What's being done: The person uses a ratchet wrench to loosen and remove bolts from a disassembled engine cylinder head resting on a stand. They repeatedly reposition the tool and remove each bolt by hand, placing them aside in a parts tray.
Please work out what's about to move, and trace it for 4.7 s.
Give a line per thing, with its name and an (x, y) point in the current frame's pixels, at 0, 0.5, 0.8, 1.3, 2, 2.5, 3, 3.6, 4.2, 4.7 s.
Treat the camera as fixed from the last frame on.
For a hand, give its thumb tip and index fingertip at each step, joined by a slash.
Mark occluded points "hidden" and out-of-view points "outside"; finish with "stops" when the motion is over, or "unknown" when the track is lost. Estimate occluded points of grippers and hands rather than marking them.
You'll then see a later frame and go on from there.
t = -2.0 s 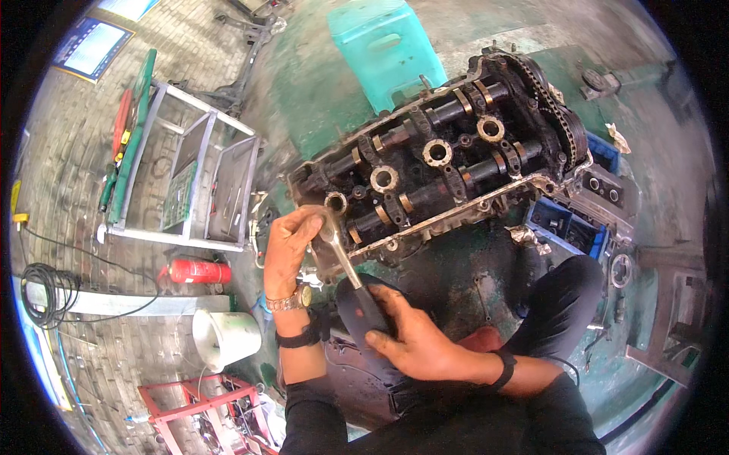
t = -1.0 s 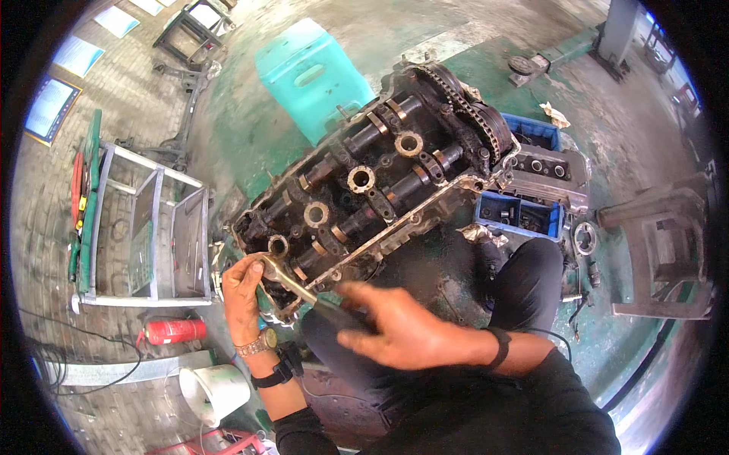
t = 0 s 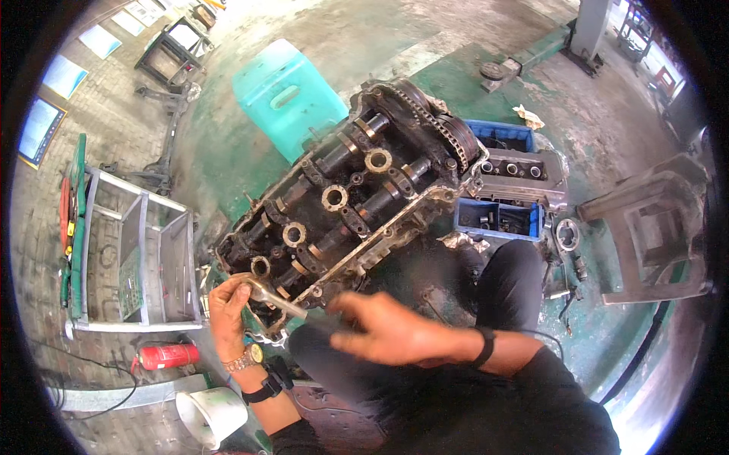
ratchet wrench with black grip: (303, 314) (309, 282) (312, 302) (318, 266) (323, 280) (293, 337) (309, 267) (387, 243) (402, 259) (377, 277)
left hand: (249, 286)/(252, 279) (251, 282)/(252, 278) (252, 284)/(257, 280) (258, 279)/(262, 276) (260, 277)/(264, 275) (257, 281)/(262, 275) (222, 275)/(253, 273) (261, 289)/(258, 280) stops
right hand: (338, 343)/(335, 312) (341, 286)/(339, 262) (345, 322)/(342, 300) (355, 265)/(348, 240) (355, 294)/(350, 270) (303, 377)/(301, 350) (325, 289)/(318, 272) (387, 262)/(395, 250) (396, 275)/(399, 263) (375, 287)/(376, 299)

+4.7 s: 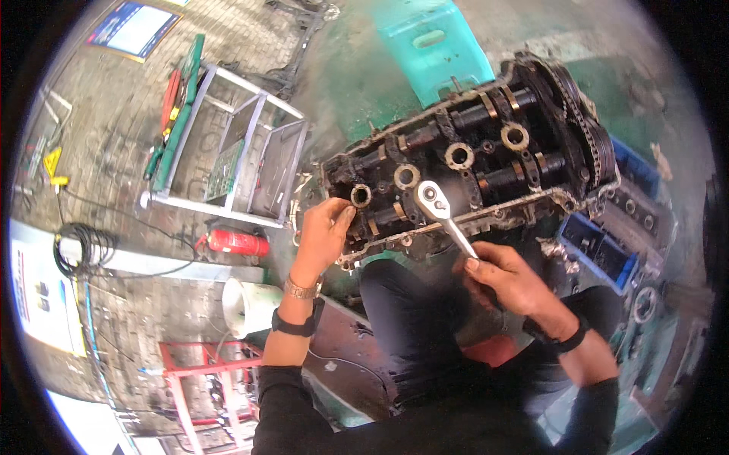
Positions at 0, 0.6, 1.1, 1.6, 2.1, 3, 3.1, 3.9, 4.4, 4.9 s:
ratchet wrench with black grip: (469, 251) (411, 244) (400, 247) (410, 239) (423, 215) (414, 244) (415, 243) (412, 163) (356, 158) hidden
left hand: (352, 212)/(350, 208) (350, 198)/(361, 199) (353, 196)/(366, 200) (365, 192)/(370, 204) (366, 191)/(372, 204) (365, 205)/(370, 212) (365, 206)/(369, 212) (368, 210)/(370, 209) (379, 205)/(377, 209) (385, 227)/(379, 220)
right hand: (463, 261)/(458, 273) (412, 250)/(404, 265) (397, 256)/(396, 257) (402, 253)/(403, 238) (438, 231)/(430, 207) (424, 275)/(419, 242) (426, 274)/(420, 242) (451, 151)/(433, 121) (341, 141)/(337, 119) (317, 225)/(291, 215)

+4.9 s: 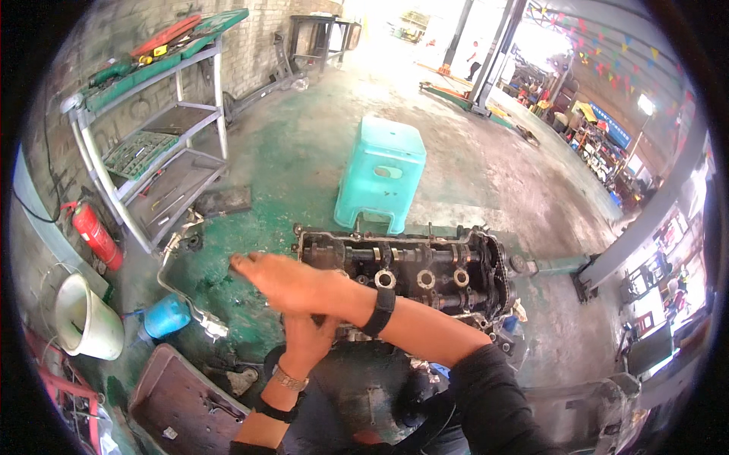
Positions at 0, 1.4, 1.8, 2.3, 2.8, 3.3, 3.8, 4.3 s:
ratchet wrench with black grip: hidden (386, 273) (353, 240) (339, 287) (323, 339) (352, 337) (363, 327) (382, 300)
left hand: (337, 312)/(328, 305) (339, 285)/(336, 285) (347, 283)/(337, 287) (277, 314)/(277, 309) (257, 292)/(256, 290) (340, 283)/(338, 284) (331, 274)/(329, 282) (332, 277)/(328, 284)
right hand: (267, 285)/(241, 261) (422, 257)/(422, 249) (348, 219)/(360, 211) (266, 272)/(250, 254) (326, 390)/(307, 377) (382, 381)/(365, 371) (393, 364)/(390, 353) (419, 308)/(415, 293)

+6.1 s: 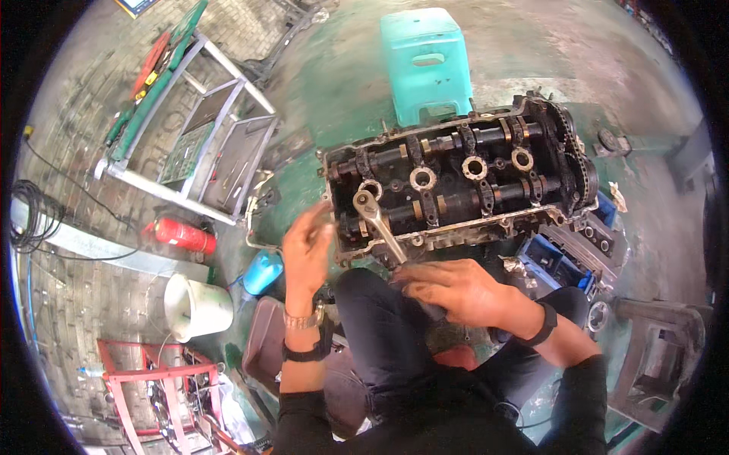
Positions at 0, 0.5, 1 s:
ratchet wrench with black grip: (400, 256) (406, 241) (457, 247)
left hand: (327, 229)/(323, 208) (356, 228)/(358, 194) (358, 219)/(370, 181)
right hand: (425, 305)/(407, 295) (454, 267)/(435, 245) (465, 272)/(455, 248)

